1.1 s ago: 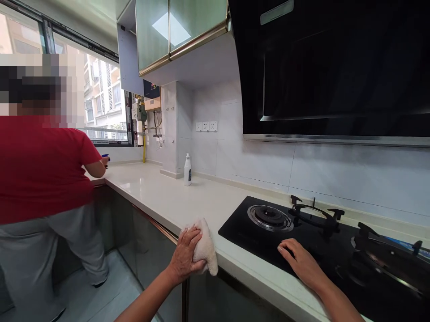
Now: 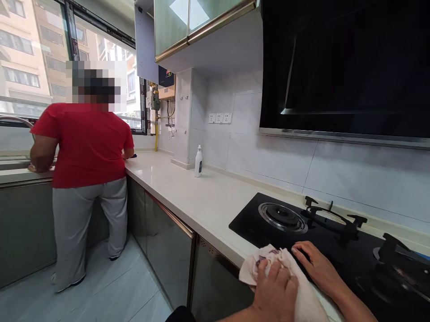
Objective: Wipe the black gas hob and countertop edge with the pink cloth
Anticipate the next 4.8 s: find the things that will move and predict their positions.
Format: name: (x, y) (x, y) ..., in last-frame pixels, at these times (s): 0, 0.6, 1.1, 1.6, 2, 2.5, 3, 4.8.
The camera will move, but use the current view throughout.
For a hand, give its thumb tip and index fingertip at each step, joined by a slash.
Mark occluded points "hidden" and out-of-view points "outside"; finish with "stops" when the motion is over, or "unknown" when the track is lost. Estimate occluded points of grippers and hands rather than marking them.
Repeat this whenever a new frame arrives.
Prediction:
pale pink cloth: (282, 282) (289, 283) (275, 267) (267, 278) (249, 259) (245, 226) (252, 231) hidden
left hand: outside/(297, 280) outside/(305, 288) outside/(307, 281) (243, 234)/(242, 227) (244, 222)/(243, 219) (243, 222)/(238, 210) (243, 222)/(241, 212) (245, 227)/(242, 220)
right hand: (293, 249)/(291, 252) (296, 248)/(292, 251) (285, 280)/(280, 262) (265, 275)/(263, 262) (248, 236)/(248, 241) (240, 211)/(244, 209) (247, 228)/(247, 216) unknown

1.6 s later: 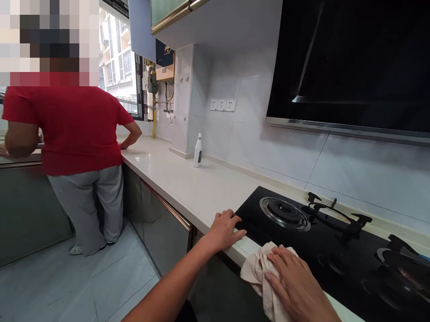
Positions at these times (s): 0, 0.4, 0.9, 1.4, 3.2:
pale pink cloth: (267, 277) (249, 256) (245, 221) (252, 226) hidden
left hand: (244, 230)/(242, 222) (245, 218)/(243, 214) (244, 217)/(239, 204) (244, 217)/(242, 207) (245, 223)/(242, 215)
right hand: (266, 274)/(263, 259) (249, 232)/(248, 237) (240, 205)/(245, 203) (247, 223)/(247, 211) unknown

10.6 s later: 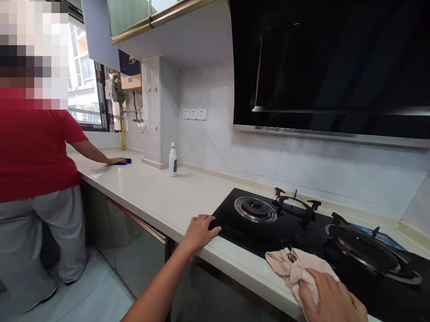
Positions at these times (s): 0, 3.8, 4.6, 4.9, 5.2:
pale pink cloth: hidden hidden (257, 248) (275, 256) (251, 243)
left hand: (220, 226)/(217, 220) (250, 283)/(247, 262) (245, 280)/(245, 264) stops

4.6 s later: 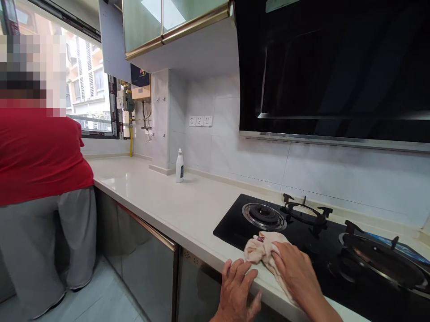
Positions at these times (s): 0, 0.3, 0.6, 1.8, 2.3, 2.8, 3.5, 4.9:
pale pink cloth: (269, 257) (288, 266) (263, 251) hidden (296, 270) (281, 278) (287, 280) (252, 271)
left hand: (258, 291)/(257, 274) (258, 291)/(258, 275) (258, 290)/(259, 274) (255, 288)/(258, 273) (254, 286)/(259, 272) (254, 287)/(256, 271) (299, 286)/(292, 262) (264, 287)/(253, 263)
right hand: (272, 255)/(273, 245) (297, 267)/(293, 259) (264, 251)/(258, 243) unknown

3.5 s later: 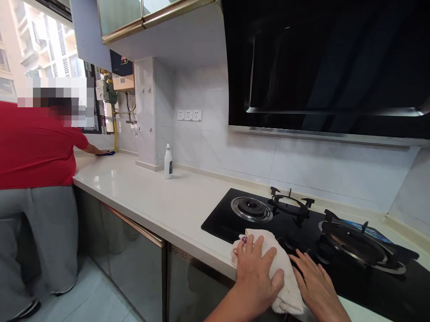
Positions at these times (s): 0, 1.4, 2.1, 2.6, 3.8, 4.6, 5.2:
pale pink cloth: (270, 268) (237, 263) (260, 278) (218, 257) (227, 255) (248, 266) (247, 257)
left hand: (280, 273)/(275, 252) (249, 276)/(239, 255) (269, 314)/(258, 273) (215, 266)/(216, 247) (238, 261)/(232, 244) (262, 276)/(251, 255) (253, 257)/(247, 243)

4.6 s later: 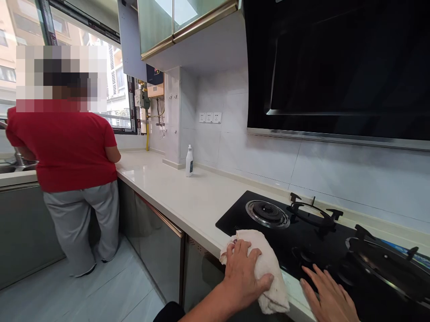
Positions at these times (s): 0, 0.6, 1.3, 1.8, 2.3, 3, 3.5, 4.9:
pale pink cloth: (258, 267) (258, 258) (249, 225) (221, 223) (230, 227) (269, 258) (230, 235) (258, 274)
left hand: (271, 279)/(262, 256) (264, 259)/(259, 244) (256, 223)/(249, 217) (221, 219)/(218, 214) (238, 224)/(232, 219) (276, 265)/(272, 249) (231, 234)/(231, 226) (264, 290)/(258, 267)

